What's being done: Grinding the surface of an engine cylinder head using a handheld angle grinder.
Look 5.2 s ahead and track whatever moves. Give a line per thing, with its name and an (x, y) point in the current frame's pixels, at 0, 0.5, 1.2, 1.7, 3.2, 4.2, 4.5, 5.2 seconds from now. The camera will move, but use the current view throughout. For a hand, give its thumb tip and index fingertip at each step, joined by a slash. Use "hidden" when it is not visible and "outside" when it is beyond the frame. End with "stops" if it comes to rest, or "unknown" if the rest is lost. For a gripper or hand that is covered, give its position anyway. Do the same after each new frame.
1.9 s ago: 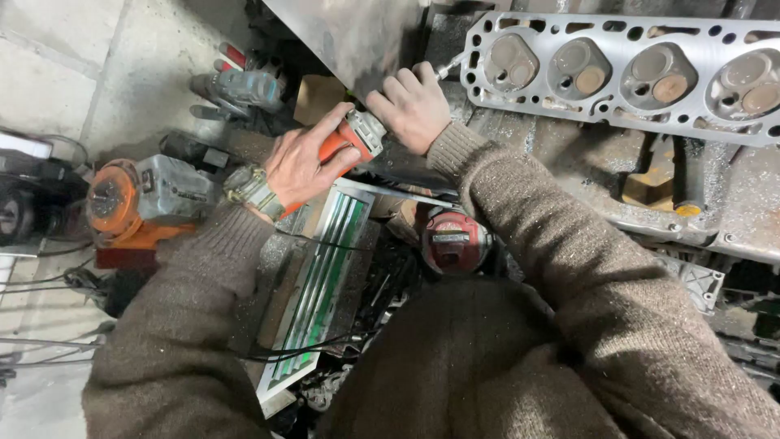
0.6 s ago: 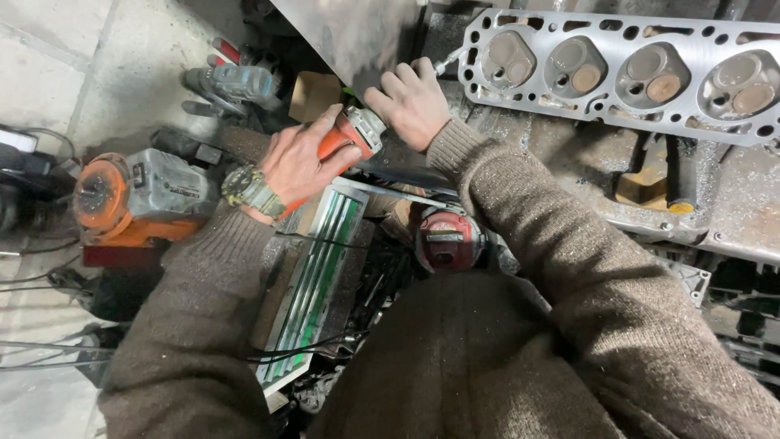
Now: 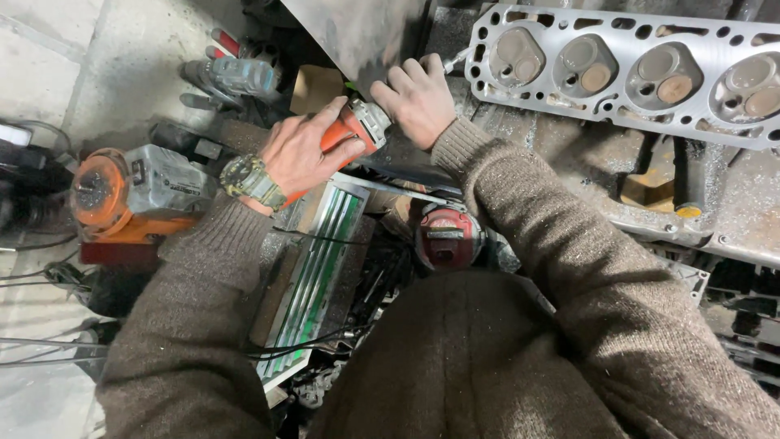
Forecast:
orange handheld grinder: (349, 132) (349, 132) (349, 135) (349, 135) (352, 145) (355, 147) (358, 148) (360, 151)
left hand: (356, 143)/(337, 98) (358, 143)/(338, 99) (357, 145)/(337, 104) (356, 147)/(338, 106) (361, 151)/(347, 119) (367, 153)/(342, 118) (373, 155)/(338, 113) (378, 154)/(341, 113)
right hand: (381, 92)/(379, 84) (381, 93)/(379, 84) (380, 96)/(378, 86) (380, 97)/(379, 89) (384, 107)/(384, 96) (396, 126)/(384, 99) (386, 125)/(385, 102) (389, 121)/(390, 102)

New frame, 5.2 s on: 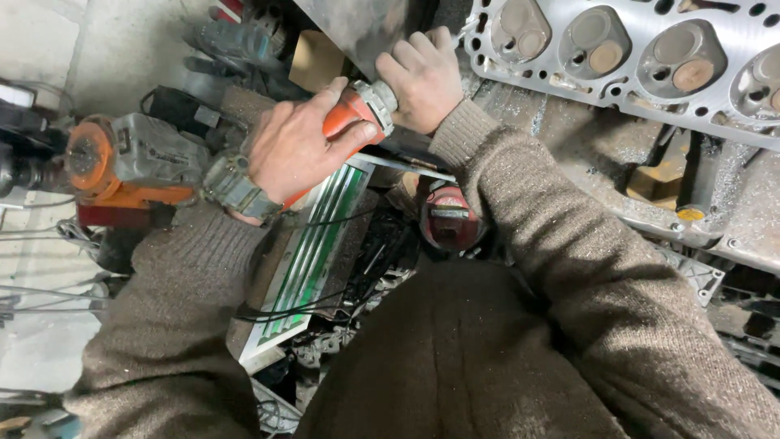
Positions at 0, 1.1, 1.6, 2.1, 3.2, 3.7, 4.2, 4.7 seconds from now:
orange handheld grinder: (352, 122) (396, 215) (452, 238) hidden (412, 237) (401, 175) (416, 143) (417, 131)
left hand: (368, 128)/(331, 79) (424, 226)/(381, 158) (360, 248)/(381, 250) (395, 245)/(390, 239) (358, 237)/(372, 201) (433, 156)/(415, 115) (472, 117)/(427, 110) (477, 106)/(429, 98)
right hand: (386, 88)/(386, 68) (389, 138)/(429, 147) (485, 135)/(493, 140) unknown

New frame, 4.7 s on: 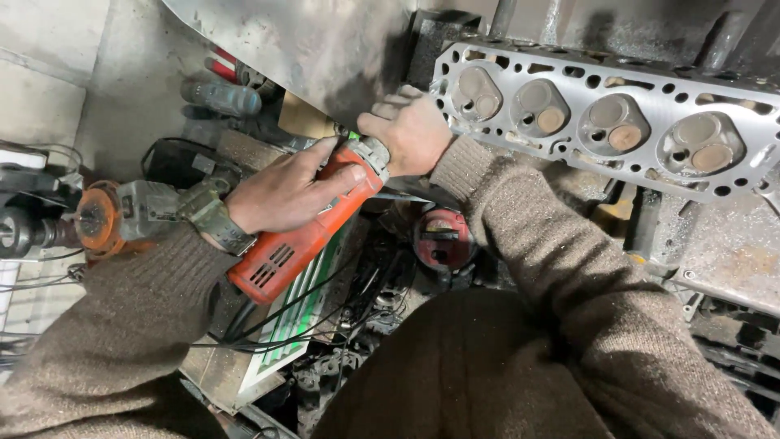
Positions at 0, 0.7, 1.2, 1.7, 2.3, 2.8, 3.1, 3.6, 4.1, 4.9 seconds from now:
orange handheld grinder: (340, 187) (336, 189) (336, 194) (342, 199) (356, 175) (363, 132) (371, 125) (389, 126) (390, 128) (444, 235)
left hand: (365, 176)/(346, 160) (365, 174)/(343, 153) (365, 182)/(343, 156) (364, 184)/(345, 157) (381, 157)/(364, 129) (403, 103)/(376, 98) (414, 102)/(385, 100) (430, 103)/(399, 109) (409, 114)/(391, 116) (475, 233)/(464, 173)
right hand: (359, 154)/(363, 128) (358, 160)/(363, 130) (361, 158)/(361, 135) (373, 159)/(364, 141) (392, 134)/(381, 111) (390, 109)/(391, 80) (398, 108)/(399, 76) (412, 104)/(415, 74) (413, 103)/(417, 75) (497, 195)/(482, 153)

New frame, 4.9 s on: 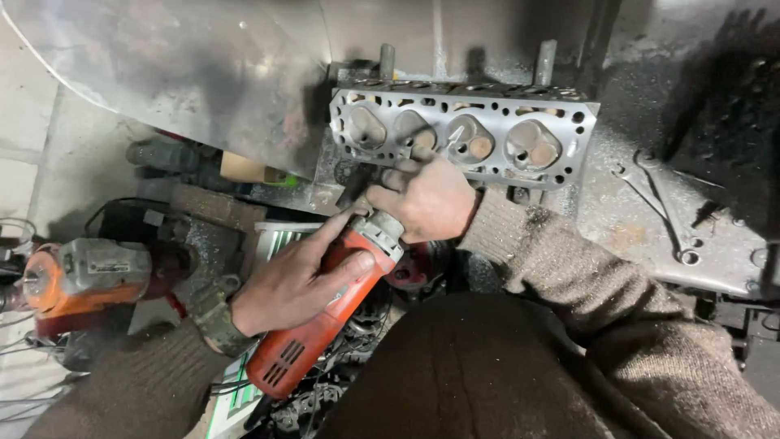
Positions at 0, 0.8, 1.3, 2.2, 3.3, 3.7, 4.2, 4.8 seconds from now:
orange handheld grinder: (353, 268) (396, 331) (427, 333) (411, 330) (395, 323) (418, 323) (404, 327) (391, 327)
left hand: (363, 266)/(360, 211) (409, 338)/(399, 281) (453, 342)/(439, 275) (446, 320)/(423, 296) (439, 317)/(409, 301) (460, 317)/(426, 314) (444, 317)/(423, 301) (431, 315)/(418, 299)
right hand: (406, 222)/(380, 190) (440, 287)/(421, 260) (477, 291)/(458, 260) (438, 290)/(450, 255) (427, 297)/(432, 257) (444, 295)/(451, 254) (440, 291)/(435, 257) (431, 285)/(422, 255)

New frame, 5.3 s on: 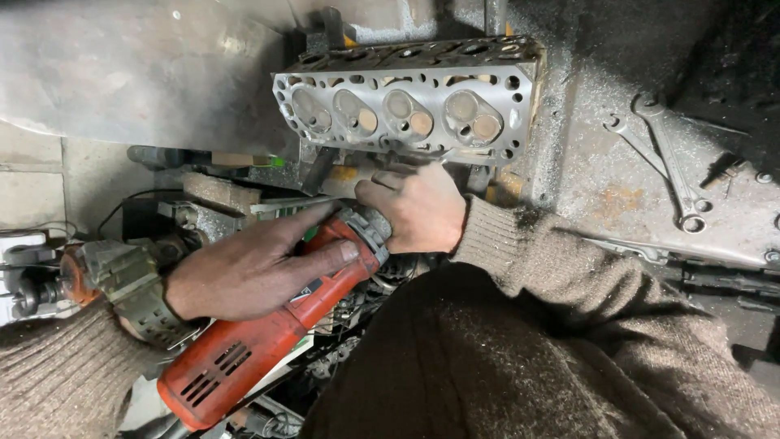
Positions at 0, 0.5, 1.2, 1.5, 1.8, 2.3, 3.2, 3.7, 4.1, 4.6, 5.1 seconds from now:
orange handheld grinder: (325, 263) (309, 296) (309, 268) (306, 268) (304, 267) (303, 262) (305, 266) (302, 278) (276, 266) (282, 253) (278, 249)
left hand: (344, 253)/(351, 241) (319, 286)/(316, 243) (318, 258)/(330, 248) (318, 255)/(327, 247) (312, 254)/(325, 241) (314, 251)/(324, 245) (313, 254)/(324, 238) (305, 265)/(310, 230) (275, 257)/(294, 244) (279, 241)/(299, 228) (276, 237)/(286, 228)
right hand: (382, 227)/(363, 193) (364, 236)/(341, 213) (358, 231)/(337, 199) (358, 226)/(337, 198) (350, 221)/(332, 194) (348, 220)/(328, 196) (358, 214)/(336, 196) (353, 229)/(330, 206) (327, 222)/(295, 203) (330, 217)/(306, 194) (328, 213)/(303, 194)

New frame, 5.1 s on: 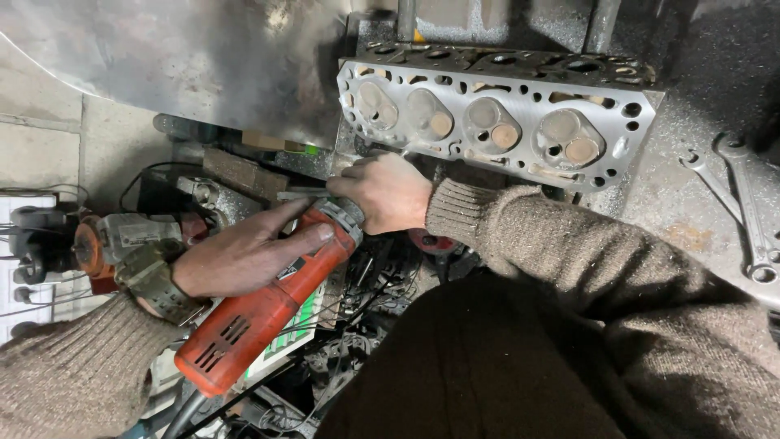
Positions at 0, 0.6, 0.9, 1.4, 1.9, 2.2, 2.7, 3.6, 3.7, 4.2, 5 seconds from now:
orange handheld grinder: (312, 246) (314, 245) (317, 254) (315, 271) (326, 262) (325, 260) (323, 260) (324, 259) (320, 255) (301, 249) (282, 195)
left hand: (321, 235)/(322, 225) (326, 235)/(331, 223) (328, 240)/(343, 229) (327, 254)/(333, 241) (333, 251)/(333, 229) (332, 249)/(339, 232) (328, 249)/(330, 225) (329, 248)/(332, 221) (327, 248)/(332, 222) (298, 250)/(312, 202) (276, 201)/(296, 165)
right hand: (364, 213)/(340, 192) (362, 218)/(344, 195) (371, 222)/(348, 198) (364, 227)/(345, 208) (367, 226)/(349, 205) (370, 222)/(347, 200) (365, 221)/(346, 200) (367, 219)/(348, 200) (368, 217)/(345, 197) (356, 206)/(337, 184) (351, 180)/(343, 151)

